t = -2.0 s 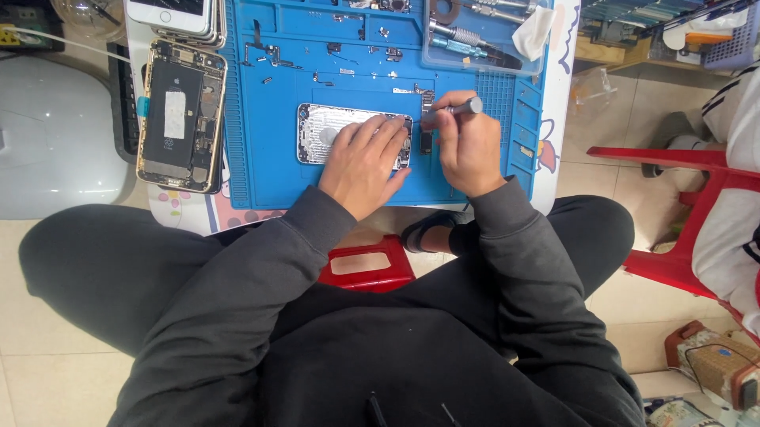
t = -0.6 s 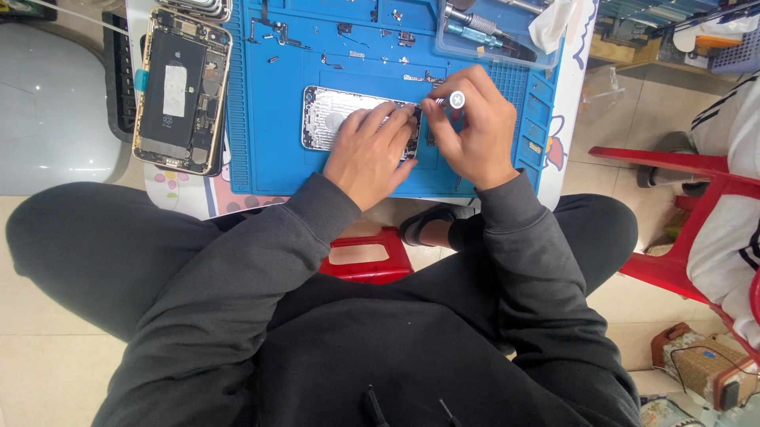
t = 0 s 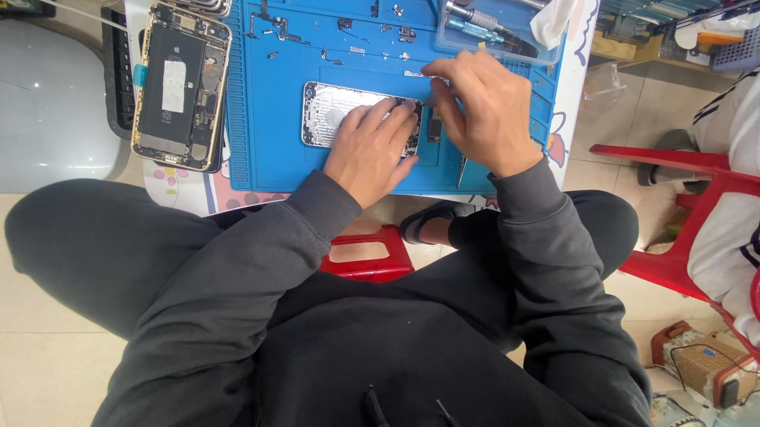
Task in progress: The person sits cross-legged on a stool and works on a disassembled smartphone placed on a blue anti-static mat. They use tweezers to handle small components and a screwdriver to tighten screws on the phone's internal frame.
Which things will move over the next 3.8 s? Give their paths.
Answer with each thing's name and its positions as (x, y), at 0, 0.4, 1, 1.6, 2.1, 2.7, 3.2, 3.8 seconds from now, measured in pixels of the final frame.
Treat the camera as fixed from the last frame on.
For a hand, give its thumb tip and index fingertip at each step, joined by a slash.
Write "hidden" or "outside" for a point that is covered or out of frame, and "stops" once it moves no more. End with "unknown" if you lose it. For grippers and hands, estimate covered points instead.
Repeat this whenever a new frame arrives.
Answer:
silver precision screwdriver: hidden hidden hidden (475, 78) (532, 11) (516, 17) (506, 16) (506, 18)
left hand: (417, 157)/(414, 115) (417, 157)/(413, 115) (416, 159)/(413, 115) (415, 158)/(413, 116) (409, 161)/(388, 100) (408, 159)/(391, 103) (400, 159)/(390, 102) (392, 161)/(411, 103)
right hand: (440, 76)/(430, 73) (427, 78)/(429, 75) (438, 76)/(424, 66) (499, 59)/(487, 44) (560, 15)/(556, 13) (540, 20)/(540, 10) (529, 29)/(526, 24) (426, 128)/(434, 105)

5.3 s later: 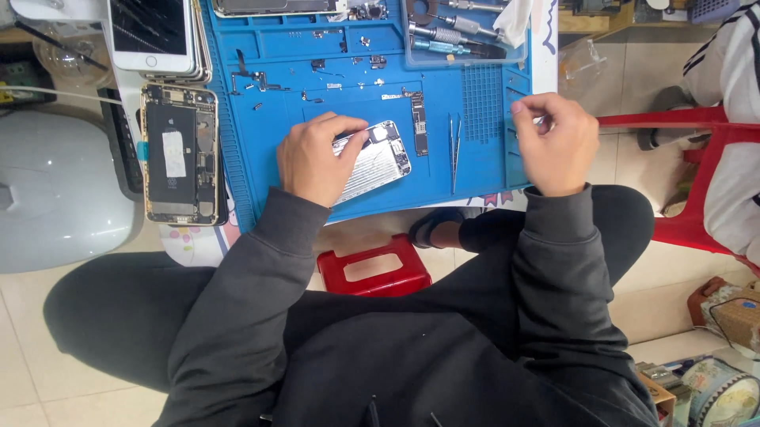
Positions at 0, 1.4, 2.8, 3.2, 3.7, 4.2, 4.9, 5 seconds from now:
left hand: (357, 131)/(367, 129) (344, 126)/(362, 125) outside outside outside/(1, 121) outside outside outside
right hand: (521, 104)/(519, 106) (569, 98)/(563, 131) (633, 76)/(607, 75) (627, 70)/(626, 82) (645, 59)/(648, 102) (644, 46)/(641, 86) (669, 42)/(659, 79) (667, 39)/(655, 78)

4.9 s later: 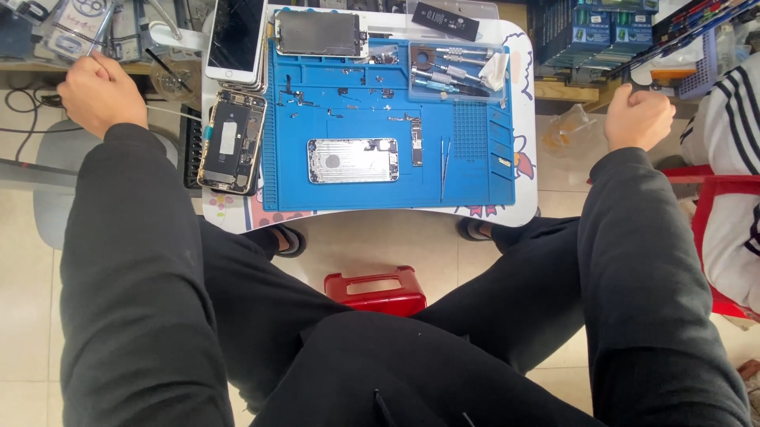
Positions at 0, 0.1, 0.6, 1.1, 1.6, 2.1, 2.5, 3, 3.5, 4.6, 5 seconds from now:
left hand: (91, 52)/(100, 91) (90, 53)/(102, 92) (70, 87)/(83, 121) (86, 80)/(92, 115) (85, 7)/(96, 69) (369, 127)/(339, 144) (381, 138)/(354, 150) (383, 140)/(357, 151) (380, 128)/(375, 121) (376, 128)/(382, 122) (372, 139)/(380, 134)
right hand: (631, 91)/(624, 119) (629, 89)/(621, 118) (608, 90)/(607, 117) (583, 92)/(589, 121) (557, 78)/(557, 89) (505, 98)/(505, 94) (499, 101)/(502, 94) (506, 90)/(505, 95) (468, 82)/(463, 83) (389, 125)/(387, 126) (383, 136)/(384, 136)

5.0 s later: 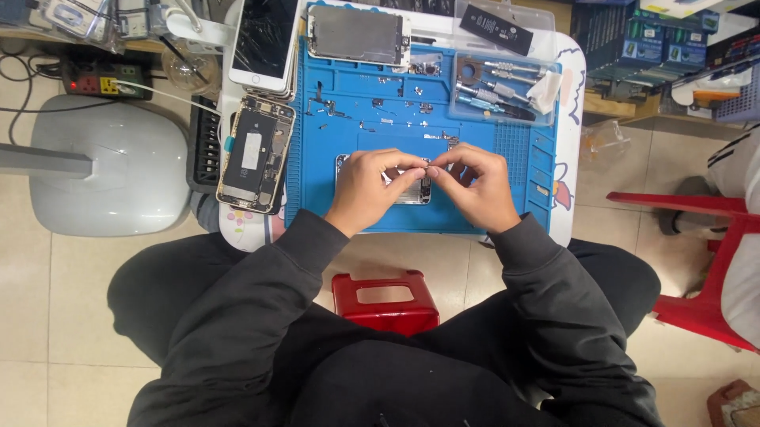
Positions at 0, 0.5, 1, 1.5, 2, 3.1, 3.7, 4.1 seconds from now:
left hand: (417, 169)/(426, 165) (395, 165)/(400, 158) (401, 161)/(401, 163) (399, 162)/(396, 164) (404, 168)/(397, 168) (405, 158)/(404, 164) stops

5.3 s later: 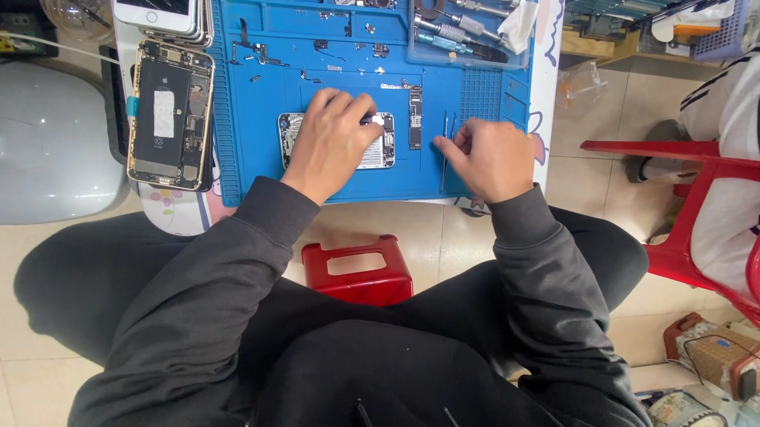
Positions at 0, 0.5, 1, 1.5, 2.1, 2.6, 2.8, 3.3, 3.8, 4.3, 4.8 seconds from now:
metal tweezers: (448, 142) (459, 115) (417, 133) (410, 132) (411, 130) (409, 134) (410, 136) (407, 139) (394, 145) (413, 136) (418, 121)
left hand: (370, 124)/(369, 136) (359, 149)/(374, 139) (367, 146)/(378, 130) (366, 145)/(358, 143) (369, 142)/(358, 136) (364, 140)/(361, 133) (363, 133)/(362, 131) (364, 127)/(361, 130) (365, 126)/(362, 129) (361, 126)/(362, 130) (371, 128)/(367, 128)
right hand: (446, 138)/(460, 149) (454, 124)/(458, 118) (417, 136)/(412, 130) (414, 131)/(409, 129) (414, 132)/(411, 129) (412, 136)/(409, 132) (412, 136)/(409, 133) (410, 139)/(406, 136) (397, 142)/(393, 142) (409, 137)/(407, 137) (419, 123)/(414, 123)

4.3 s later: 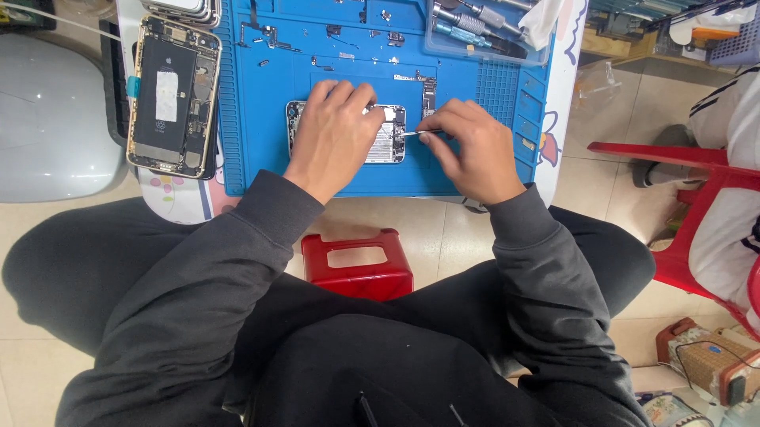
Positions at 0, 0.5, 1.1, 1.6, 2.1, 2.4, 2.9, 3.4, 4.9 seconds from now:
metal tweezers: (427, 132) (433, 116) (439, 106) (429, 106) (424, 109) (439, 112) (424, 119) stops
left hand: (372, 118)/(373, 122) (383, 121)/(379, 121) (376, 124)/(387, 122) (376, 126)/(392, 125) (373, 122)/(390, 120) (376, 130)/(384, 123) (378, 121)/(381, 119) (378, 120)/(378, 122) (366, 116)/(374, 116)
right hand: (423, 132)/(421, 132) (434, 118)/(429, 118) (440, 106)/(437, 107) (429, 107)/(428, 105) (424, 110)/(422, 108) (439, 112)/(442, 114) (427, 117)/(426, 119) stops

